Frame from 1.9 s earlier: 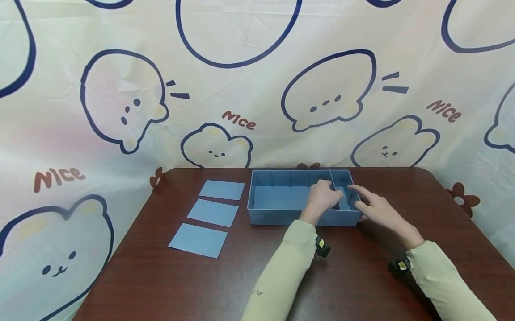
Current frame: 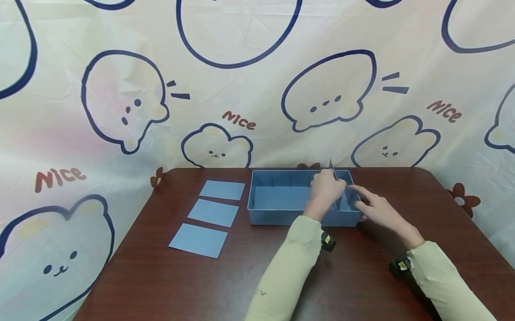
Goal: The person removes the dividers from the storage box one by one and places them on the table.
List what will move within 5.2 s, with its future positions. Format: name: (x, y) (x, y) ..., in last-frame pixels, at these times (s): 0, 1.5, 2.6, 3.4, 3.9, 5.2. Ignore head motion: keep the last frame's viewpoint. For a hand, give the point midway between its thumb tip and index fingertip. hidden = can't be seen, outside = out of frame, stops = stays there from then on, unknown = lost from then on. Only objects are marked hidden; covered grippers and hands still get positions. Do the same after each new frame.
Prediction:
blue plastic divider: (335, 183) (331, 179) (333, 178) (323, 182) (315, 187) (292, 199)
left hand: (332, 177) (332, 180) (318, 168) (308, 170) (304, 174) (283, 185)

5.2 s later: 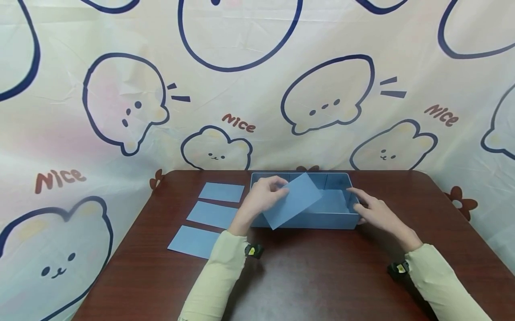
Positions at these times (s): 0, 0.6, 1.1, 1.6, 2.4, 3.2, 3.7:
blue plastic divider: (291, 201) (285, 207) (275, 216) (272, 226) (266, 243) (264, 250) (264, 253)
left hand: (283, 187) (278, 194) (272, 203) (271, 214) (268, 231) (264, 239) (265, 241)

